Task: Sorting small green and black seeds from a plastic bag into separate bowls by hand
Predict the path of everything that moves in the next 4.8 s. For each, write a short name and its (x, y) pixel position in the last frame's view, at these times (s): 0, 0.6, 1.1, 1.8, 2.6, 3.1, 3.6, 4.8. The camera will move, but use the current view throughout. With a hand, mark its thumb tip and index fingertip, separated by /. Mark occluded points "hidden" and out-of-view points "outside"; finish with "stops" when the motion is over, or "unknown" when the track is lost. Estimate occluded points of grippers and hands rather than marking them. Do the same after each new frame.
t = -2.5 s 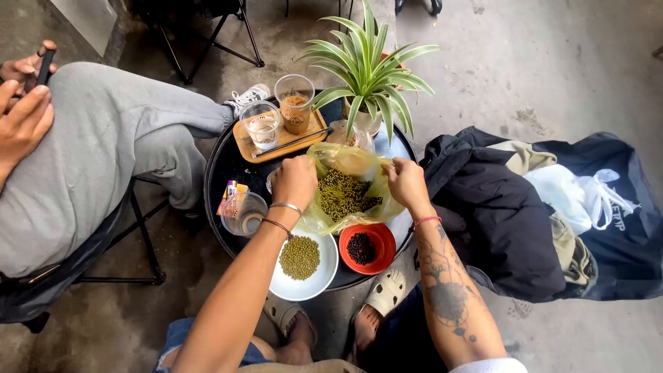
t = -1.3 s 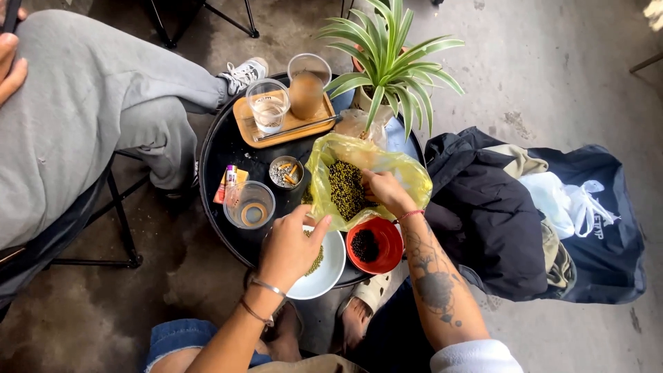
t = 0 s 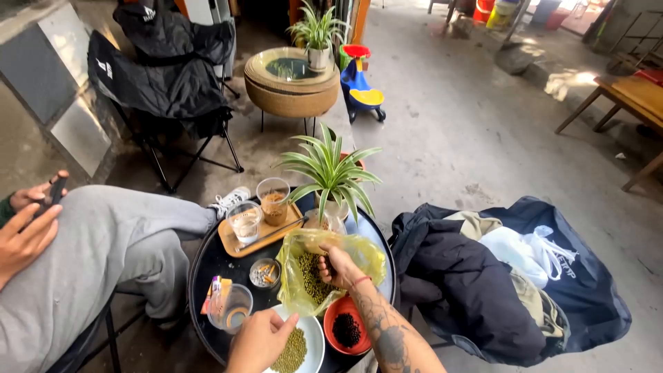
handful of mixed green and black seeds: hidden hidden hidden hidden hidden (294, 339) (292, 345) (288, 355)
left hand: (298, 315)/(284, 337) (58, 227)/(53, 222) (50, 229)/(58, 220) (55, 225)/(60, 216) (269, 367)/(273, 361) (279, 332)/(302, 325) (272, 330)/(293, 322) (273, 331)/(288, 323)
right hand: (320, 245)/(323, 258) (324, 253)/(332, 261) (327, 251)/(336, 259) (329, 245)/(340, 257) (331, 243)/(342, 255) (298, 297)/(315, 322) (292, 309)/(294, 342) (301, 321)/(265, 327)

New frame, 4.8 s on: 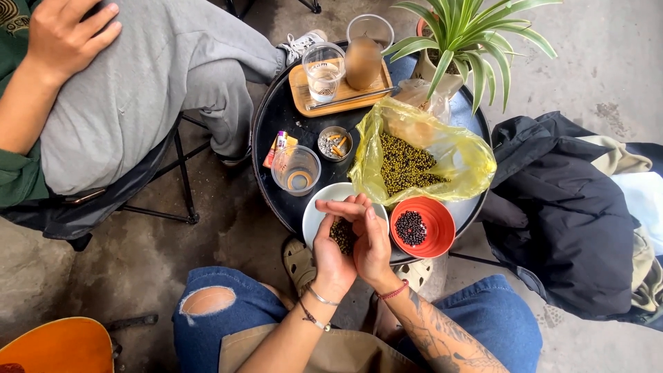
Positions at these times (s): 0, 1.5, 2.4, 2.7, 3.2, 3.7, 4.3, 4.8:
handful of mixed green and black seeds: (343, 234) (329, 225) stops
left hand: (330, 204)/(346, 201) (316, 201)/(334, 183) (314, 202)/(333, 182) (316, 202)/(335, 183) (317, 203)/(337, 184) stops
right hand: (371, 209)/(326, 201) (350, 226)/(352, 212) (343, 224)/(343, 213) (346, 218)/(350, 211) (346, 220)/(350, 212) (343, 226)/(351, 213) (345, 223)/(351, 213) (350, 221)/(353, 215)

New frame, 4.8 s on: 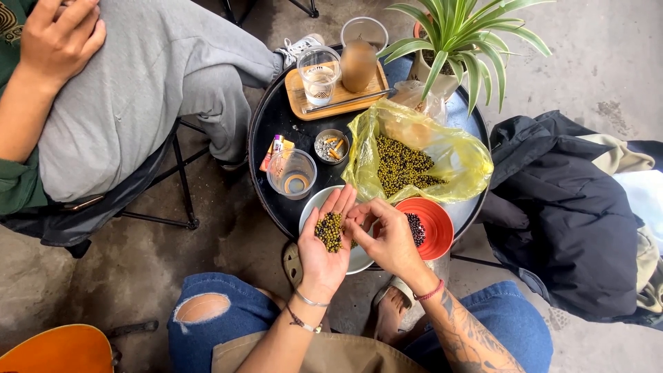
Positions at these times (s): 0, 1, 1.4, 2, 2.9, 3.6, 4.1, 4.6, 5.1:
handful of mixed green and black seeds: (329, 231) (328, 232) (331, 233) (329, 233) (329, 232) (330, 234) (326, 231) (312, 226) (313, 226)
left hand: (316, 208)/(338, 189) (316, 209)/(337, 189) (319, 210)/(340, 192) (318, 211)/(339, 192) (316, 209)/(338, 191) (317, 211)/(339, 194) (315, 209)/(334, 190) (300, 204)/(317, 184) (300, 203)/(318, 183)
right hand: (348, 224)/(351, 217) (345, 230)/(350, 218) (355, 217)/(358, 214) (347, 226)/(356, 216) (347, 232)/(348, 227) (345, 241)/(350, 238) (351, 233)/(355, 229) (378, 222)/(379, 215) (398, 228)/(394, 223)

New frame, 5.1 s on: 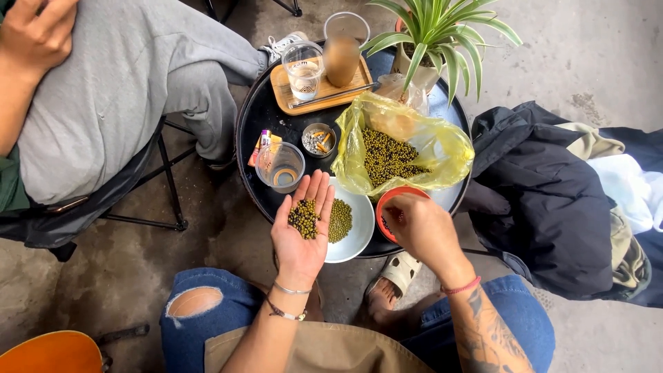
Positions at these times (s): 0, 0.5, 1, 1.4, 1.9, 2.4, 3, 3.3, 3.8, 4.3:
handful of mixed green and black seeds: (304, 218) (308, 216) (313, 220) (310, 219) (313, 220) (320, 224) (312, 220) (307, 217) (316, 221) (320, 224)
left hand: (290, 195)/(307, 175) (293, 194)/(312, 174) (301, 196)/(322, 178) (297, 197)/(317, 178) (300, 197)/(320, 178) (307, 200)/(329, 182) (299, 198)/(318, 179) (293, 196)/(312, 175) (302, 197)/(323, 178) (307, 200)/(329, 181)
right hand: (386, 216)/(382, 211) (334, 224)/(328, 217) (333, 223)/(331, 220) (388, 210)/(386, 204) (340, 226)/(337, 223) (337, 226)/(337, 225) (346, 213)/(350, 211) (351, 214)/(352, 212) (335, 226)/(334, 222) (336, 225)/(338, 222)

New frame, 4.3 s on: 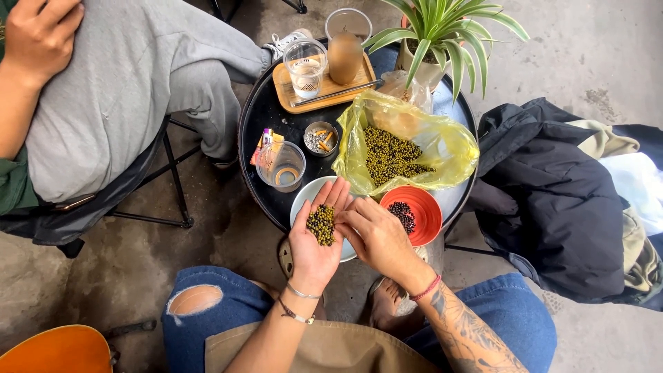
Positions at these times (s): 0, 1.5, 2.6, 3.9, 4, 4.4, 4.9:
right hand: (337, 225)/(338, 222) (338, 231)/(336, 224) (352, 213)/(347, 218) (338, 221)/(340, 220) (338, 222)/(340, 221) (339, 223)/(346, 220) (390, 208)/(385, 203)

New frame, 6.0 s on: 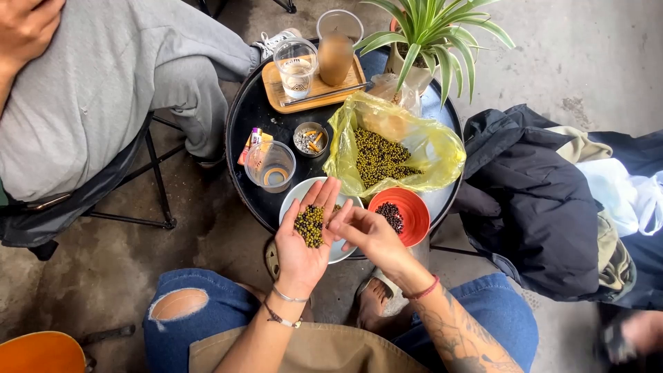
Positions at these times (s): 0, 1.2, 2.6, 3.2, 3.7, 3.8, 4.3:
right hand: (333, 223)/(331, 221) (326, 225)/(330, 224) (409, 216)/(412, 213) (354, 238)/(366, 222) (327, 230)/(326, 227) (326, 228)/(326, 227) (335, 219)/(339, 216)

